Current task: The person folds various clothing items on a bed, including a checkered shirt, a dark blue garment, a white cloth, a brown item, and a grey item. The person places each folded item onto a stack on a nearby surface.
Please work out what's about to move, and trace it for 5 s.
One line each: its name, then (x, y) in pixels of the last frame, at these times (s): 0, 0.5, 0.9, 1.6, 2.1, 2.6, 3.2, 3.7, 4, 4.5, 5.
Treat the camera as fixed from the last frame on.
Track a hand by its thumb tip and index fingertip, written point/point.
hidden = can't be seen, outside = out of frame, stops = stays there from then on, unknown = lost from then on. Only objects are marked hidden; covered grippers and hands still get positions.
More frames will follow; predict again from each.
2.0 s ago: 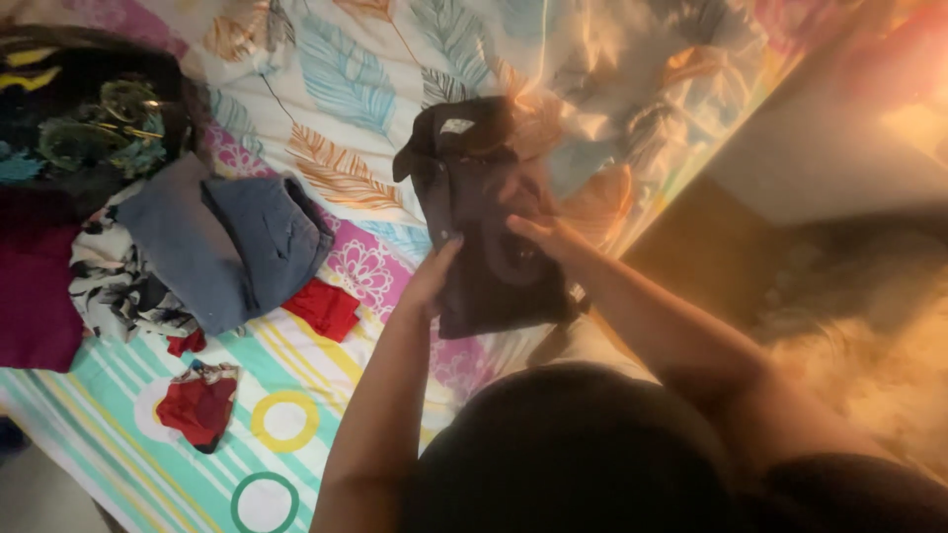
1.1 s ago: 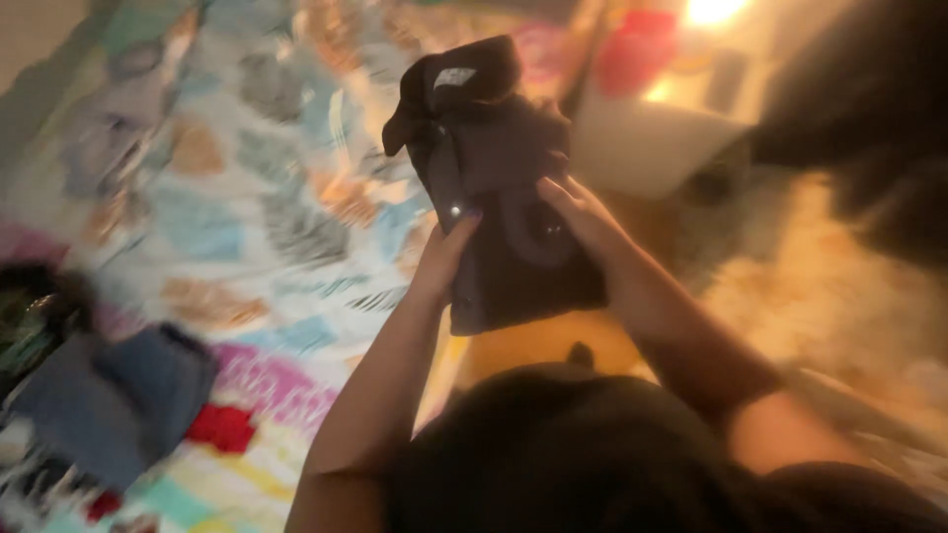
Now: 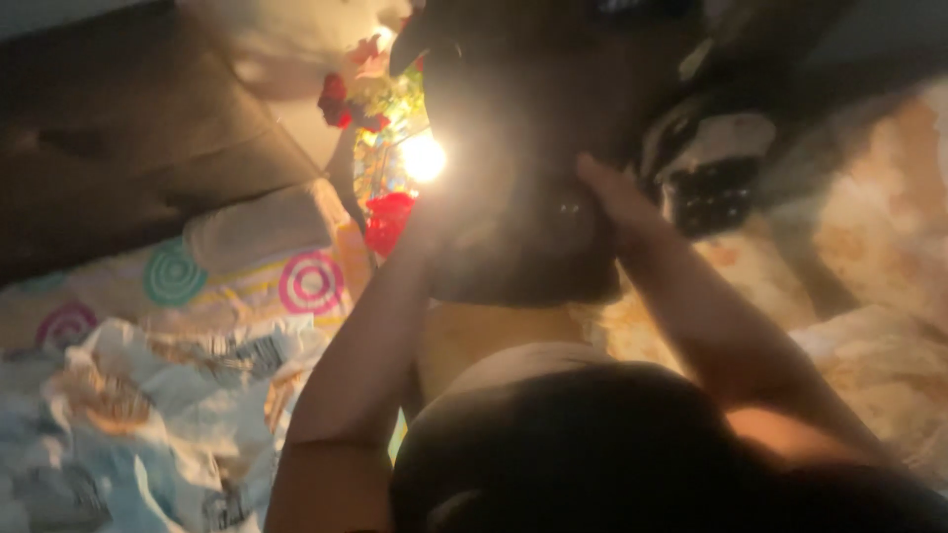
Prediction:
dark brown folded shirt: (521, 148) (650, 3) outside outside outside outside (571, 3) outside outside outside hidden
left hand: (484, 150)/(488, 136) outside (572, 41)/(550, 5) (554, 21)/outside (584, 14)/outside (598, 57)/outside (575, 52)/outside outside (551, 25)/outside (413, 201)/(399, 153) (372, 378)/(325, 342)
right hand: (582, 162)/(553, 162) outside outside outside outside outside outside outside (546, 21)/outside (420, 189)/(399, 144) (384, 355)/(336, 323)

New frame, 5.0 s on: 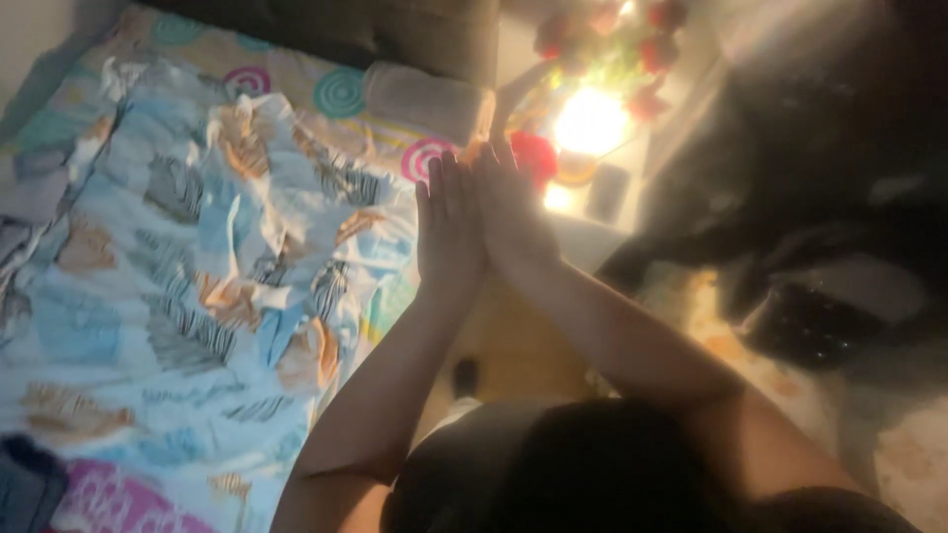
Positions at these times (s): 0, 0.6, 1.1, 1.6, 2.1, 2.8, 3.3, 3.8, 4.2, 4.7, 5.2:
blue denim shorts: (27, 486) (27, 486) (27, 486) (27, 486) (27, 486) (27, 486) outside outside outside outside outside
left hand: (472, 218)/(464, 165) (301, 329)/(265, 280) (46, 475)/outside (12, 439)/outside outside outside outside outside outside outside outside
right hand: (492, 207)/(480, 158) (308, 328)/(283, 275) (39, 472)/outside (23, 425)/outside outside outside (46, 473)/(65, 441) outside outside outside (4, 499)/outside

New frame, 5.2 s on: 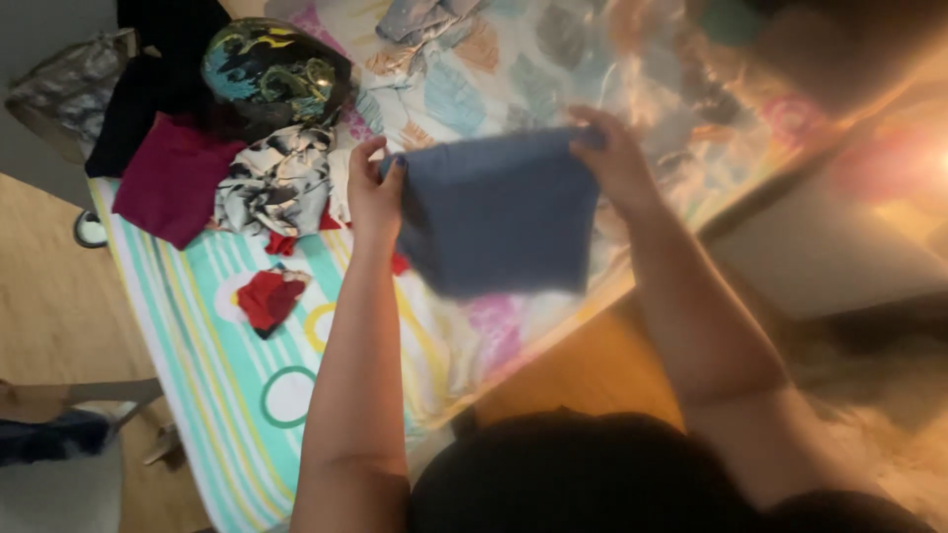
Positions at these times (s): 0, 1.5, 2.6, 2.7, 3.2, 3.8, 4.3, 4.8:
blue denim shorts: (496, 215) (466, 245) (470, 258) stops
left hand: (401, 160)/(384, 138) (457, 249)/(442, 223) (465, 270)/(452, 244) stops
right hand: (572, 148)/(575, 112) (478, 239)/(483, 211) (470, 259)/(478, 232) stops

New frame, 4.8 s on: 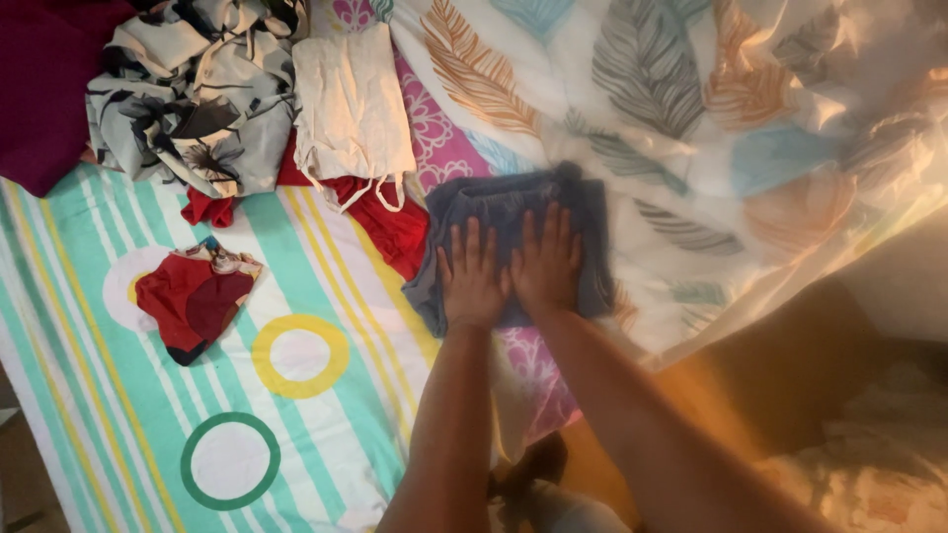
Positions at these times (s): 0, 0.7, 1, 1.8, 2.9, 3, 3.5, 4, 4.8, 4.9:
left hand: (504, 268)/(489, 227) (507, 268)/(491, 227) (506, 268)/(492, 228) (505, 268)/(490, 229) (506, 268)/(493, 230) (506, 272)/(493, 234) (511, 276)/(497, 239) (515, 274)/(514, 232) stops

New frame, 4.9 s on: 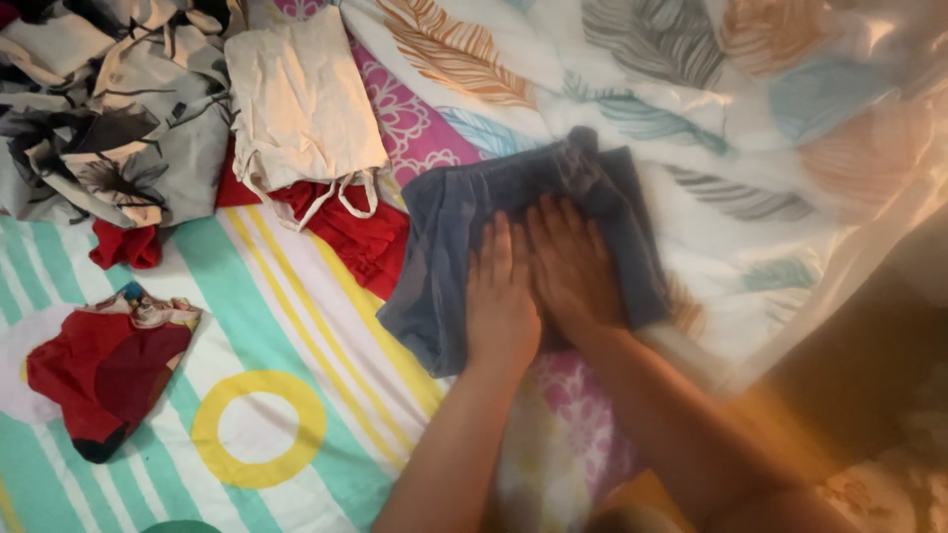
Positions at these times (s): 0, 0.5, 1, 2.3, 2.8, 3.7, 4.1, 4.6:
blue denim shorts: (526, 249) (526, 249) (526, 249) outside outside outside outside hidden
left hand: (525, 281)/(515, 227) (524, 283)/(520, 235) (535, 342)/(534, 295) outside unknown
right hand: (532, 259)/(533, 210) (533, 256)/(535, 209) (521, 321)/(513, 275) outside outside unknown

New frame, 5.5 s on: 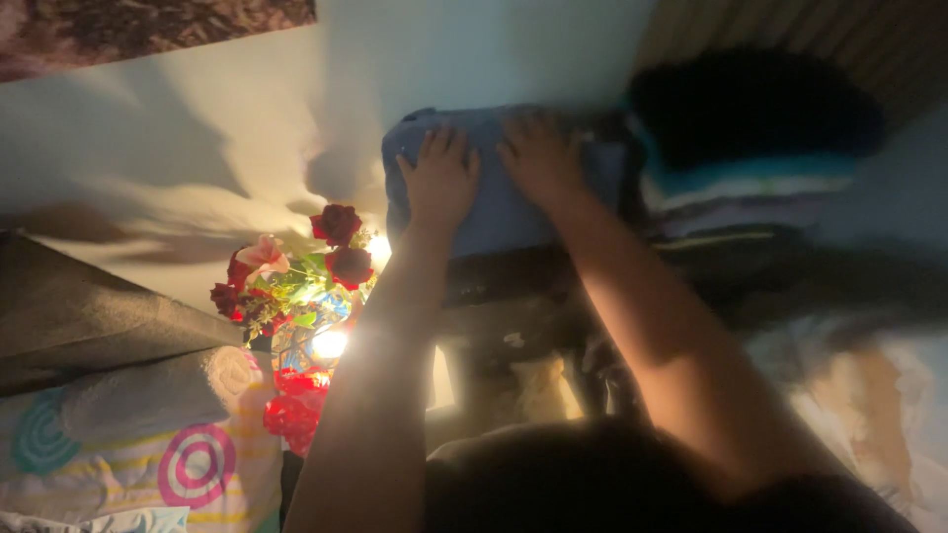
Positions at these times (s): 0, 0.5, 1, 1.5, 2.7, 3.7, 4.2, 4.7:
left hand: (475, 157)/(461, 133) (459, 210)/(450, 163) (373, 351)/(357, 323) outside outside outside outside outside
right hand: (501, 148)/(511, 118) (464, 205)/(462, 161) (341, 415)/(342, 376) outside outside outside outside outside

